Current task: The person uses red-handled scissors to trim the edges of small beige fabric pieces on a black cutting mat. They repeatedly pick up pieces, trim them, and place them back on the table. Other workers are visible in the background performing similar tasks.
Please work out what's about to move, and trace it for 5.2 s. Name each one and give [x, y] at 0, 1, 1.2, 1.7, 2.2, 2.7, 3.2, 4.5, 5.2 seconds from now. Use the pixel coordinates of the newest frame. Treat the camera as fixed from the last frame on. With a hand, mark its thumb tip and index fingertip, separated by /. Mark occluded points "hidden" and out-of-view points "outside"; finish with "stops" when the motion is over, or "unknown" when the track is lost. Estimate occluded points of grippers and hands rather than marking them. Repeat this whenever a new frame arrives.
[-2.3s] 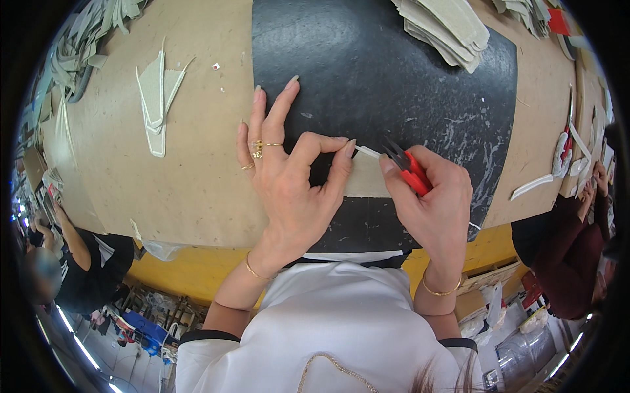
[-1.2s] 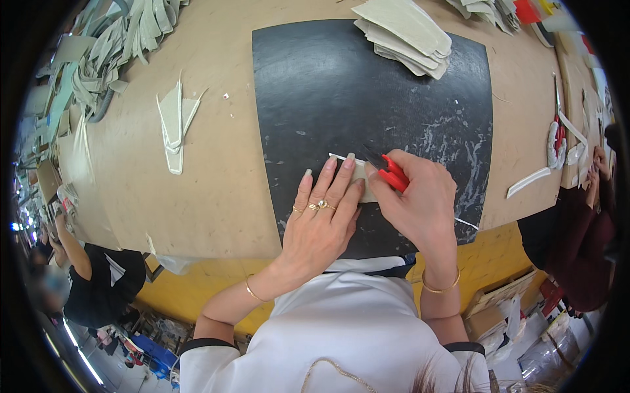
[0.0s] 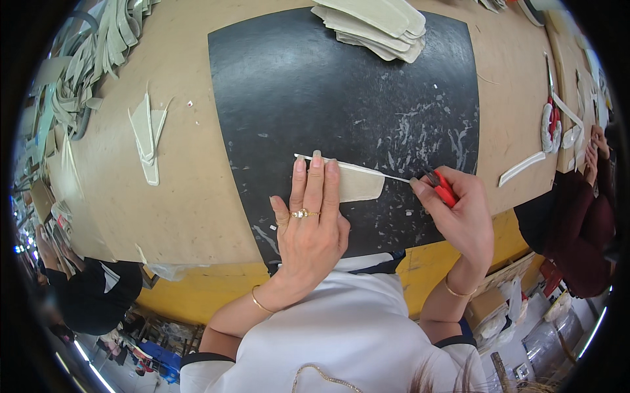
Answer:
red-handled thread snips: [440, 187] [429, 191] [433, 205] [379, 248] [383, 256] [407, 196] [404, 193] [445, 204] [398, 201]
tapered beige fabric piece: [349, 183] [346, 178] [345, 176] [342, 185] [345, 188] [344, 189] [342, 189] [340, 188] [339, 193]
thin white tape: [384, 175] [386, 175] [386, 180] [369, 199] [364, 207] [368, 207] [368, 210] [394, 194] [298, 174]
left hand: [322, 210]/[329, 164] [332, 202]/[371, 169] [337, 202]/[371, 167] [364, 204]/[373, 188] [359, 200]/[365, 190] [355, 195]/[363, 187] [355, 198]/[364, 188] [351, 202]/[374, 183] [331, 218]/[358, 184]
right hand: [416, 185]/[435, 200] [412, 188]/[434, 207] [409, 205]/[426, 212] [385, 250]/[374, 215] [375, 255]/[380, 206] [395, 199]/[407, 191] [391, 195]/[406, 189] [406, 212]/[427, 195] [384, 201]/[394, 199]

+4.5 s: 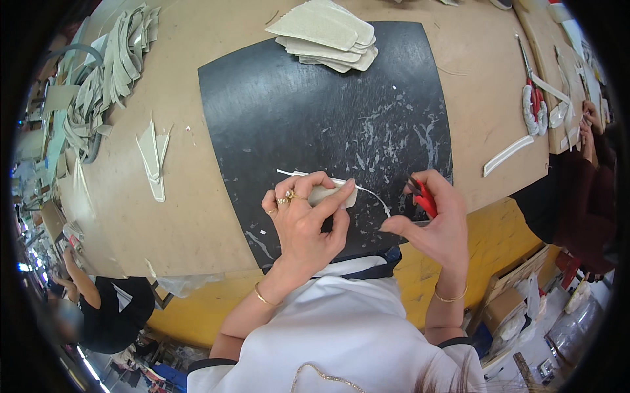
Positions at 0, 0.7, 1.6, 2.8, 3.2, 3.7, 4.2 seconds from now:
red-handled thread snips: [422, 197] [379, 201] [378, 203] [464, 203] [558, 146] [345, 159] [345, 156]
tapered beige fabric piece: [323, 194] [324, 199] [328, 203] [326, 202] [294, 173] [296, 186] [311, 186]
thin white tape: [374, 195] [286, 185] [291, 190] [385, 198] [416, 148] [316, 165] [312, 167]
left hand: [335, 206]/[353, 186] [320, 224]/[340, 189] [327, 230]/[342, 192] [319, 225]/[338, 189] [305, 197]/[301, 156] [295, 204]/[303, 172] [300, 206]/[308, 172]
right hand: [382, 208]/[406, 192] [365, 202]/[376, 200] [361, 204]/[373, 199] [433, 208]/[445, 209] [541, 137]/[543, 142] [343, 169]/[340, 145] [325, 165]/[350, 165]

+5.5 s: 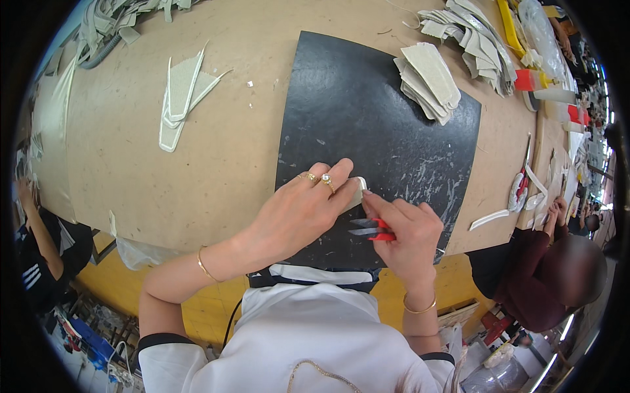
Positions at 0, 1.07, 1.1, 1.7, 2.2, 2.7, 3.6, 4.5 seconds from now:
red-handled thread snips: [377, 230] [392, 227] [389, 229] [363, 238] [352, 235] [415, 241] [386, 180] [375, 211]
tapered beige fabric piece: [349, 196] [349, 201] [349, 201] [347, 199] [342, 198] [333, 190] [349, 195] [351, 194]
thin white tape: [363, 184] [368, 191] [366, 191] [361, 186] [355, 178] [384, 201] [357, 166] [354, 169]
left hand: [327, 206]/[356, 179] [327, 211]/[352, 187] [327, 211]/[352, 187] [326, 208]/[353, 181] [330, 200]/[353, 182] [325, 180]/[347, 161] [336, 205]/[339, 172] [339, 209]/[345, 169]
right hand: [374, 217]/[368, 197] [380, 216]/[379, 195] [380, 217]/[379, 196] [370, 221]/[366, 196] [366, 230]/[358, 194] [401, 243]/[411, 214] [369, 181]/[383, 170] [377, 205]/[365, 177]

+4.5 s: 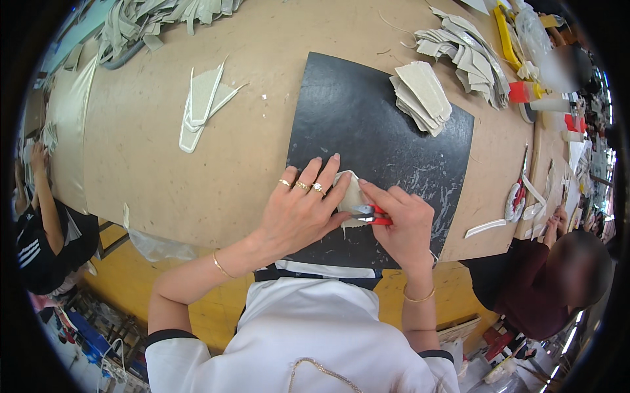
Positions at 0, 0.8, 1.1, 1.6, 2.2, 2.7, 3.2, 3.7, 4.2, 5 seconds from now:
red-handled thread snips: [372, 215] [366, 222] [365, 222] [387, 224] [373, 208] [400, 229] [403, 240] [398, 238] [394, 240] [528, 171]
tapered beige fabric piece: [350, 199] [349, 200] [349, 200] [350, 202] [347, 208] [353, 208] [351, 209] [342, 205] [338, 198] [330, 162]
thin white tape: [354, 176] [355, 179] [354, 179] [360, 195] [351, 190] [368, 210] [377, 223] [379, 225] [379, 226] [444, 166]
left hand: [340, 213]/[346, 176] [338, 215]/[345, 177] [337, 215]/[345, 176] [333, 216]/[341, 180] [334, 225]/[345, 191] [333, 222]/[349, 189] [321, 218]/[347, 193] [322, 230]/[364, 218] [328, 234]/[365, 219] [358, 199]/[361, 157]
right hand: [375, 210]/[363, 183] [367, 215]/[356, 185] [367, 215]/[356, 186] [375, 224]/[375, 202] [363, 209]/[372, 208] [383, 225]/[387, 237] [387, 236]/[389, 246] [384, 237]/[389, 244] [381, 239]/[389, 248] [521, 161]/[526, 166]

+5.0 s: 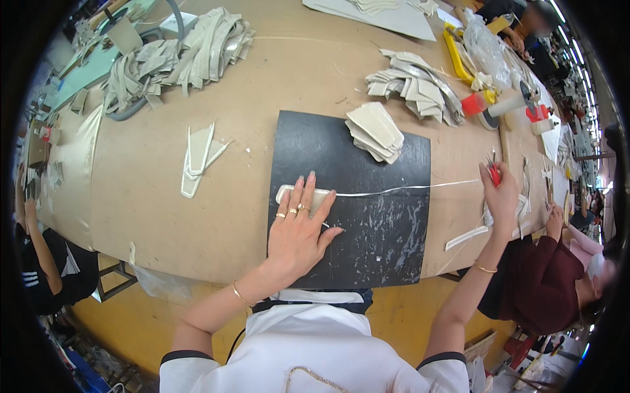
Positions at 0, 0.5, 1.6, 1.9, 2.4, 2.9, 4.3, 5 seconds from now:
red-handled thread snips: [494, 173] [345, 224] [371, 217] [372, 216] [399, 205] [380, 182] [405, 272] [444, 208]
tapered beige fabric piece: [307, 200] [301, 223] [296, 228] [265, 206] [197, 151] stops
tapered beige fabric piece: [375, 126] [375, 126] [375, 126] [375, 126] [375, 126] [372, 121] [323, 182] [323, 182]
thin white tape: [408, 188] [384, 181] [386, 182] [386, 182] [386, 182] [386, 182] [361, 213] [369, 234]
left hand: [335, 229]/[333, 193] [330, 245]/[317, 208] [294, 233]/[281, 211] [248, 214]/[244, 213] [328, 157]/[331, 145] [360, 140]/[363, 131] [328, 160]/[341, 166] [286, 180]/[296, 183]
right hand: [484, 166]/[492, 169] [340, 225]/[350, 209] [360, 211]/[371, 197] [360, 210]/[371, 195] [394, 202]/[398, 195] [378, 187]/[388, 183] [385, 268]/[380, 270] [436, 204]/[440, 201]

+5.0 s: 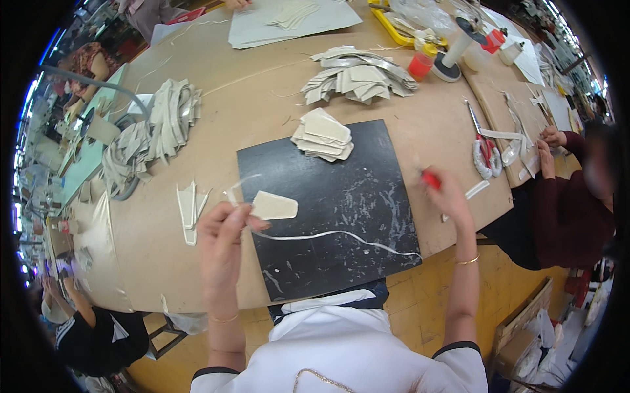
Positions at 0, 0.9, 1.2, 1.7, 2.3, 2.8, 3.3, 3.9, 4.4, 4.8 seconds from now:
red-handled thread snips: [430, 179] [425, 160] [427, 163] [439, 158] [418, 186] [379, 224] [340, 258] [346, 260] [341, 230] [341, 224]
tapered beige fabric piece: [274, 206] [274, 206] [274, 206] [274, 206] [274, 206] [284, 219] [320, 231] stops
thin white tape: [330, 233] [398, 184] [402, 189] [403, 193] [397, 174] [441, 311] [321, 264] [325, 267] [315, 220] [316, 220]
left hand: [238, 209]/[249, 209] [405, 149]/[402, 152] [406, 161]/[400, 161] [402, 164]/[398, 165] [385, 200]/[389, 192] [329, 251]/[315, 214] [306, 263]/[321, 256] [321, 264]/[325, 256] [306, 229]/[303, 225] [305, 224]/[302, 219]
right hand: [419, 178]/[425, 174] [433, 154]/[419, 166] [431, 152]/[415, 160] [441, 148]/[425, 152] [390, 188]/[391, 181] [522, 341]/[516, 333] [329, 274]/[333, 274] [335, 271]/[334, 268] [329, 231]/[342, 237] [328, 225]/[345, 234]

